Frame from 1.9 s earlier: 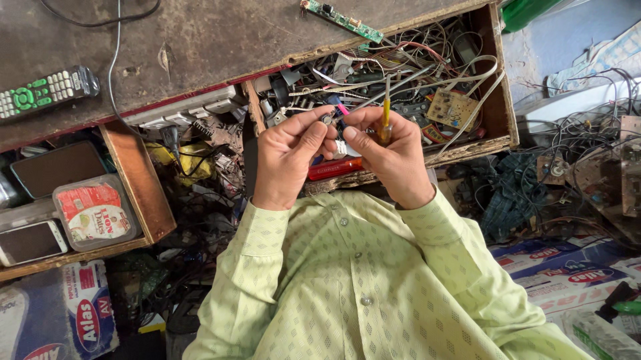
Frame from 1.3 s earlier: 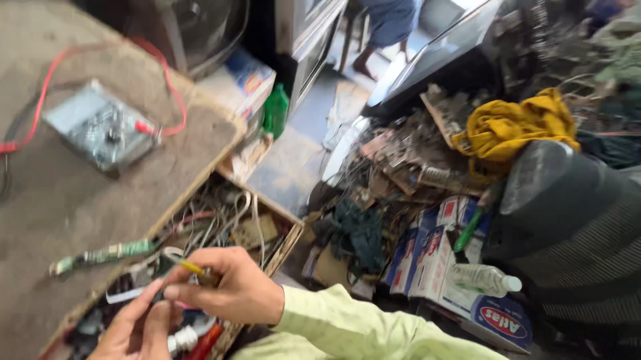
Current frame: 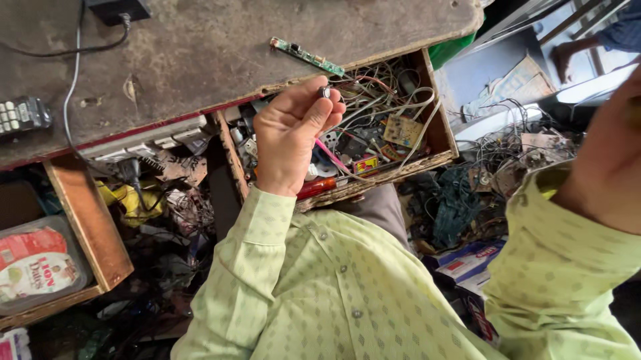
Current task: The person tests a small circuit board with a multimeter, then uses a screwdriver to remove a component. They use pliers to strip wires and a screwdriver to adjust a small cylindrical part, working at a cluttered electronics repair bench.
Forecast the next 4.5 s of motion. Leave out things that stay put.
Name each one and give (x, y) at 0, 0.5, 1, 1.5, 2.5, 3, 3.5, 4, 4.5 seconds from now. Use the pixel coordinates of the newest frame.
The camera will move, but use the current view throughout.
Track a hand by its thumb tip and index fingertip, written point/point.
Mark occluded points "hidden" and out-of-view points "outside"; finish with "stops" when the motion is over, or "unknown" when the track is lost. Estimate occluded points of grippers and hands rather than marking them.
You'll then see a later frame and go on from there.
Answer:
yellow-handled screwdriver: hidden (586, 116) (399, 123) (370, 111) (278, 58) (307, 72) (380, 112) (378, 119) (379, 123)
small dark cylindrical component: (324, 92) (310, 96) (274, 61) (239, 27) (241, 31) (255, 38) (262, 41) stops
black remote control with green buttons: (18, 115) (18, 115) (18, 115) (18, 115) (18, 115) (18, 115) (18, 115) outside outside
left hand: (327, 102)/(325, 81) (316, 105)/(309, 87) (232, 45)/(224, 47) (245, 21)/(242, 5) (241, 28)/(241, 11) (258, 38)/(254, 25) outside (40, 26)/(24, 32) outside
right hand: (560, 47)/(574, 21) (583, 27)/(563, 27) (376, 102)/(375, 106) (352, 111)/(354, 104) (277, 67)/(282, 54) (308, 84)/(312, 71) (378, 119)/(383, 111) (376, 128)/(383, 115) (378, 131)/(383, 118)

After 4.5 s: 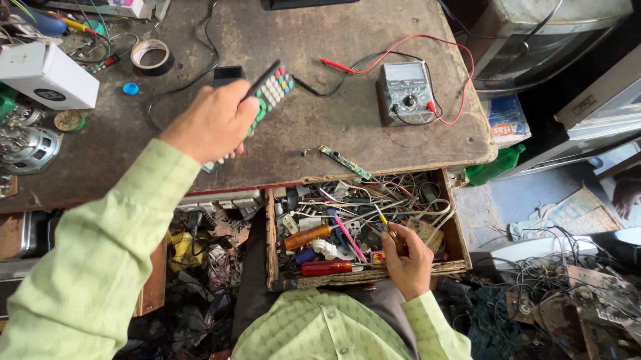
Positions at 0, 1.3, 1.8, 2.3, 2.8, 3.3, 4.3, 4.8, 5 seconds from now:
yellow-handled screwdriver: (388, 227) (389, 198) (355, 144) (353, 170) (363, 169) (371, 156) hidden hidden hidden
small dark cylindrical component: (306, 153) (306, 153) (300, 146) (337, 144) (339, 150) (345, 157) hidden hidden hidden
black remote control with green buttons: (255, 105) hidden (143, 160) stops
narrow green circuit board: (346, 163) (346, 163) (337, 136) (345, 136) stops
left hand: (250, 101)/(242, 117) (158, 124)/(149, 119) (303, 150)/(301, 140) (339, 146)/(340, 136) (340, 153)/(341, 141) (345, 159)/(348, 152) (308, 140)/(309, 141) unknown
right hand: (385, 234)/(392, 224) (373, 199)/(380, 197) (349, 150)/(362, 152) (351, 178)/(355, 170) (365, 175)/(364, 173) (353, 155)/(352, 156) unknown

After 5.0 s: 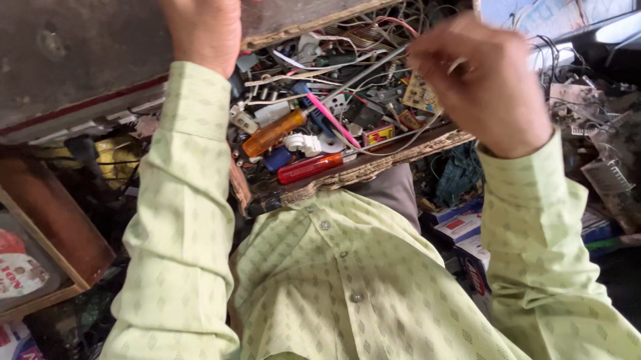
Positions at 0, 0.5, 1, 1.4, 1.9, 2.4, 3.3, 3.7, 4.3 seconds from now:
pliers with red and yellow handles: hidden hidden (415, 80) (443, 45) (377, 72) (361, 28) (353, 31) (359, 31) (358, 31)
right hand: (429, 60)/(424, 55) (392, 108)/(385, 89) (420, 85)/(416, 65) (495, 16)/outside (408, 79)/(352, 43) (363, 76)/outside (358, 74)/outside (357, 71)/outside (357, 71)/(362, 5)

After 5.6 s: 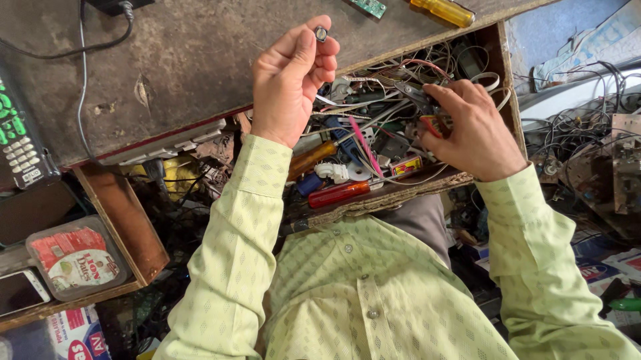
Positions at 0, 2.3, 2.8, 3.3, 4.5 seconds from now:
small dark cylindrical component: (320, 34) hidden hidden hidden (340, 47)
pliers with red and yellow handles: (427, 107) (424, 90) stops
right hand: (425, 131)/(429, 82) (370, 186)/(369, 159) (359, 140)/(367, 140) (376, 71)/(376, 66) (348, 54)/(348, 46)

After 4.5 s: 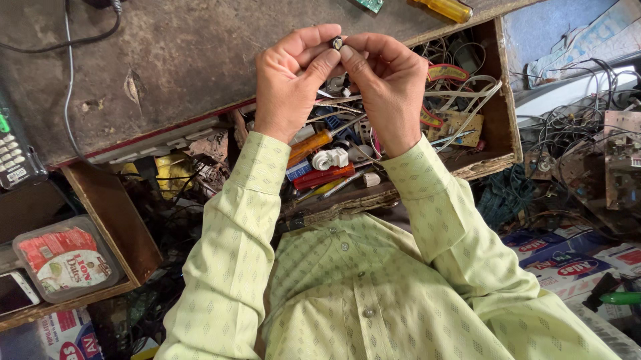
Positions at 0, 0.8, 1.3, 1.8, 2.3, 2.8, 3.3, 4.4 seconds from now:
yellow-handled screwdriver: (441, 6) hidden hidden (437, 8) (359, 79) (358, 76) (356, 76) (458, 17)
small dark cylindrical component: (338, 43) (338, 48) (318, 49) (312, 36) (325, 34) (326, 34) (332, 40) (328, 35)
left hand: (337, 51)/(338, 27) (339, 55)/(340, 34) (317, 60)/(320, 38) (304, 45)/(308, 27) (316, 37)/(323, 28) (316, 37)/(324, 28) (322, 39)/(331, 33) (314, 33)/(327, 28)
right hand: (346, 50)/(346, 42) (388, 24)/(396, 25) unknown

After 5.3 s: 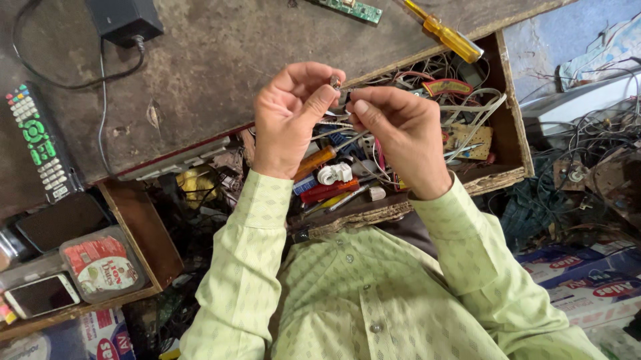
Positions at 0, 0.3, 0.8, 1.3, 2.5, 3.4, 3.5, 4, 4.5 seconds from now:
yellow-handled screwdriver: (446, 34) (446, 34) (446, 34) (446, 34) (443, 31) (363, 114) stops
left hand: (332, 89)/(329, 76) (348, 100)/(350, 82) (352, 105)/(353, 90) (355, 114)/(357, 98) (319, 99)/(320, 90) (325, 85)/(328, 78) (325, 85)/(328, 78) (327, 86)/(330, 79) (349, 118)/(352, 110)
right hand: (361, 106)/(353, 95) (369, 94)/(353, 101) (367, 99)/(351, 106) (367, 108)/(354, 115) (432, 37)/(453, 25) (373, 125)/(371, 113) (371, 124)/(368, 114) (370, 127)/(368, 116) (371, 130)/(368, 115)

